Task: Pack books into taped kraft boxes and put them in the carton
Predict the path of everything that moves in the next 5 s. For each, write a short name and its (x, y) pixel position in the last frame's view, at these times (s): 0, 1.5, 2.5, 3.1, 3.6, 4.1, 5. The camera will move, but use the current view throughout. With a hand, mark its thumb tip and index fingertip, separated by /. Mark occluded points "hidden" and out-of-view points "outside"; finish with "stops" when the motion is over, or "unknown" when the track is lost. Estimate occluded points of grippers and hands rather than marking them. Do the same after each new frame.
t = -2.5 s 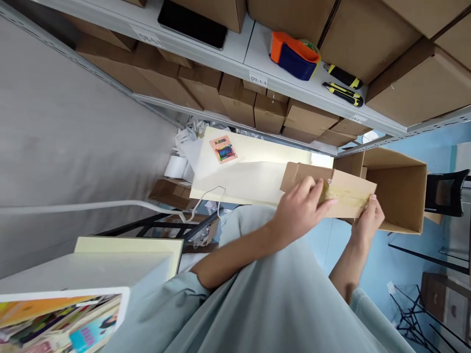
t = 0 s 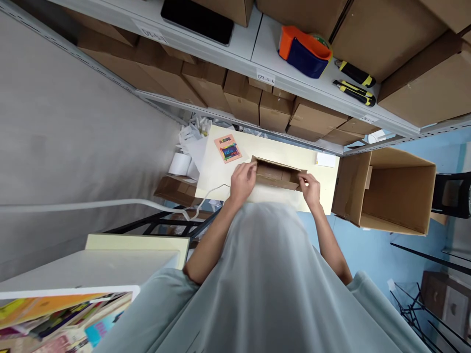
small pink book: (228, 148) (228, 148) (207, 133) (274, 169) (275, 176) (276, 178) (277, 173)
translucent white wrapping bag: (197, 150) (185, 146) (181, 118) (275, 169) (276, 176) (277, 178) (277, 173)
left hand: (255, 170)/(257, 164) (197, 162)/(192, 163) (217, 142)/(221, 141) (273, 160)/(274, 154) (268, 171)/(272, 173) (267, 175)/(271, 175) (266, 195)/(267, 179)
right hand: (301, 178)/(297, 176) (231, 143)/(233, 140) (212, 134)/(221, 138) (284, 164)/(279, 164) (286, 178)/(281, 176) unknown

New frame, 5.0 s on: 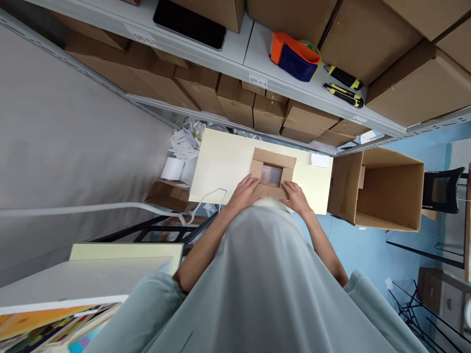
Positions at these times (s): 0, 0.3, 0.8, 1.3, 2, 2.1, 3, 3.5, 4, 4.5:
small kraft box with white label: (272, 176) (272, 171) (272, 176) (270, 175) (265, 167) stops
orange and blue tape dispenser: (295, 57) (295, 57) (295, 57) (295, 57) (295, 57) (292, 54) (269, 144) (264, 170) (249, 186) (250, 188)
left hand: (262, 196)/(262, 180) (254, 177)/(254, 162) (256, 176)/(255, 154) (252, 173)/(255, 169) (259, 128)/(264, 126) (266, 104)/(273, 103) (250, 167)/(248, 164) (223, 184)/(217, 160) (216, 186)/(222, 190) (223, 176)/(229, 182)
right hand: (280, 199)/(281, 184) (288, 182)/(293, 171) (288, 180)/(295, 166) (289, 177)/(287, 176) (295, 114)/(296, 106) (299, 78)/(302, 67) (257, 167)/(258, 153) (252, 190)/(257, 182) (253, 202)/(258, 198) (245, 193)/(259, 193)

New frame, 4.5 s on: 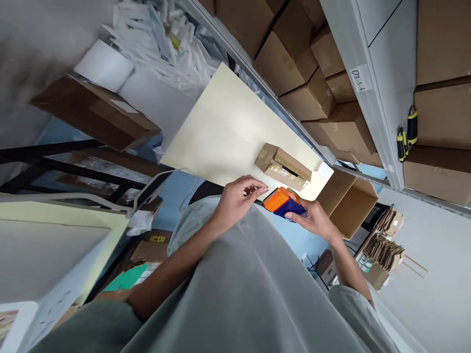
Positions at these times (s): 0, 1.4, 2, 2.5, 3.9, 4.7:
small kraft box with white label: (283, 168) (283, 168) (286, 169) (289, 173) (287, 170) (313, 193)
orange and blue tape dispenser: (283, 203) (309, 183) (305, 180) (306, 182) (313, 189) (400, 91)
left hand: (266, 185)/(265, 190) (263, 152)/(259, 155) (279, 171)/(275, 144) (280, 183)/(291, 152) (292, 205)/(307, 179) (360, 166)/(379, 139)
right hand: (283, 213)/(287, 210) (309, 187)/(310, 189) (305, 185)/(307, 189) (308, 190)/(305, 190) (313, 194)/(311, 196) (394, 116)/(395, 105)

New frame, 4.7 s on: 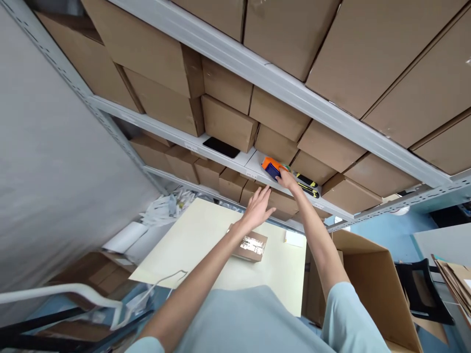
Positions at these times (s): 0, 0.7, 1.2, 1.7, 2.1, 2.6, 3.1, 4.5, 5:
small kraft box with white label: (249, 244) (248, 244) (248, 244) (248, 246) (243, 238) (235, 236) stops
orange and blue tape dispenser: (274, 169) (276, 171) (276, 171) (276, 171) (276, 171) (276, 171) (272, 167) (269, 270) (276, 284)
left hand: (273, 208)/(272, 189) (231, 247)/(226, 238) (244, 242)/(232, 239) (234, 242)/(233, 235) (221, 250)/(223, 234) (231, 213)/(226, 199) (249, 203)/(249, 191) (249, 268)/(256, 269) (260, 292)/(263, 296)
right hand: (277, 177)/(276, 173) (272, 244)/(275, 234) (260, 245)/(269, 242) (266, 249)/(265, 248) (255, 262)/(254, 254) (273, 199)/(275, 193) (273, 175)/(277, 171) (269, 284)/(264, 284) (279, 302)/(279, 300)

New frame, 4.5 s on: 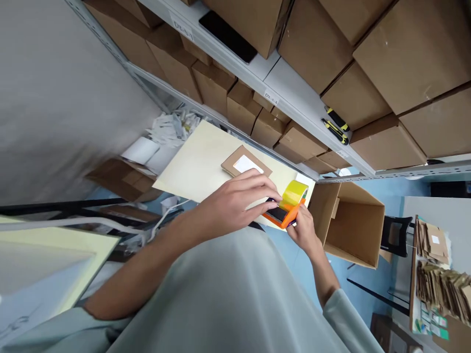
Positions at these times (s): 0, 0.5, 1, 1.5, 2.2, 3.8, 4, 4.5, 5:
small kraft box with white label: (247, 165) (247, 165) (247, 165) (247, 165) (247, 165) (261, 167) (265, 171) (257, 182) (249, 189)
orange and blue tape dispenser: (288, 206) (288, 216) (286, 213) (277, 200) (275, 200) (286, 213) (290, 206) (279, 200) (261, 206)
left hand: (275, 202)/(282, 204) (277, 222)/(278, 224) (237, 210)/(238, 211) (237, 188)/(237, 189) (240, 180)/(237, 177) (273, 185)/(261, 167) (271, 191)/(264, 171) (260, 204)/(253, 177) (251, 212)/(246, 186)
right hand: (285, 216)/(281, 215) (289, 230)/(288, 228) (286, 221)/(292, 219) (273, 208)/(278, 200) (270, 208)/(276, 201) (282, 218)/(286, 217) (288, 214)/(292, 210) (278, 209)/(281, 205) (264, 213)/(263, 208)

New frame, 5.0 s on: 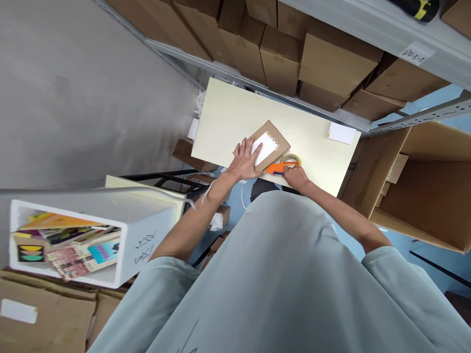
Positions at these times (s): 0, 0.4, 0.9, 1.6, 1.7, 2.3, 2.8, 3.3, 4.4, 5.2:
orange and blue tape dispenser: (283, 166) (287, 169) (328, 168) (300, 159) (296, 164) (331, 172) (307, 146) (313, 142) outside hidden
left hand: (269, 172)/(261, 143) (289, 151)/(271, 128) (287, 156)/(274, 131) (292, 163)/(285, 141) (289, 160)/(288, 145) (283, 163)/(288, 153) (284, 166)/(289, 155) (284, 164)/(293, 154) (246, 9)/outside (249, 169)/(250, 165)
right hand: (286, 174)/(286, 169) (288, 179)/(288, 172) (325, 177)/(330, 173) (302, 165)/(301, 161) (298, 171)/(297, 168) (326, 181)/(330, 177) (305, 155)/(306, 148) (300, 148)/(311, 142) outside (299, 166)/(296, 164)

